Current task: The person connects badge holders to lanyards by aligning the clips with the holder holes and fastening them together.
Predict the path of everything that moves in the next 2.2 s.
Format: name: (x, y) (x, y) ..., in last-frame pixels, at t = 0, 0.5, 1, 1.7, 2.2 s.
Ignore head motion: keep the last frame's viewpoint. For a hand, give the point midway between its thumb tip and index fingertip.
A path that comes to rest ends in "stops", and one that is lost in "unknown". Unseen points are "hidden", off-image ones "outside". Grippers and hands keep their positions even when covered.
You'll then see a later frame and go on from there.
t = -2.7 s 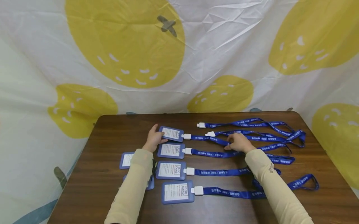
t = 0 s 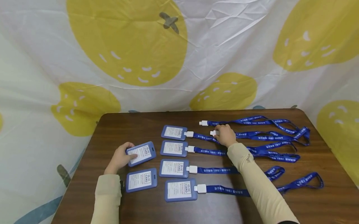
blue badge holder: (141, 154) (145, 140) (162, 134) (181, 132) (183, 133)
left hand: (136, 148) (140, 134) (156, 128) (173, 126) (175, 126)
right hand: (209, 132) (208, 130) (203, 128) (197, 132) (196, 133)

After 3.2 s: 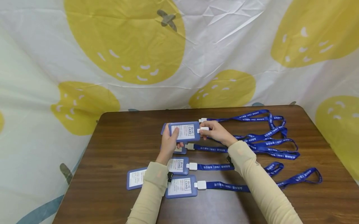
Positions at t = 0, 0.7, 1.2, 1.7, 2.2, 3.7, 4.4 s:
blue badge holder: (184, 131) (149, 139) (144, 132) stops
blue badge holder: (137, 179) (137, 179) (137, 179) (137, 179) (142, 174) (160, 148) (173, 140)
blue lanyard with white clip: (259, 138) (222, 136) (217, 139) (213, 141) stops
blue lanyard with white clip: (248, 116) (248, 116) (248, 116) (248, 116) (248, 117) (242, 122) (237, 125)
left hand: (175, 126) (143, 133) (144, 137) (155, 155) (146, 171) (162, 141) (173, 133)
right hand: (195, 131) (207, 136) (206, 129) (202, 120) (199, 122) (199, 126) (194, 129)

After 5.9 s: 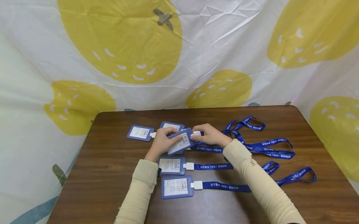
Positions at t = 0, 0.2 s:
blue badge holder: (179, 142) (168, 146)
left hand: (178, 134) (168, 136)
right hand: (188, 136) (195, 140)

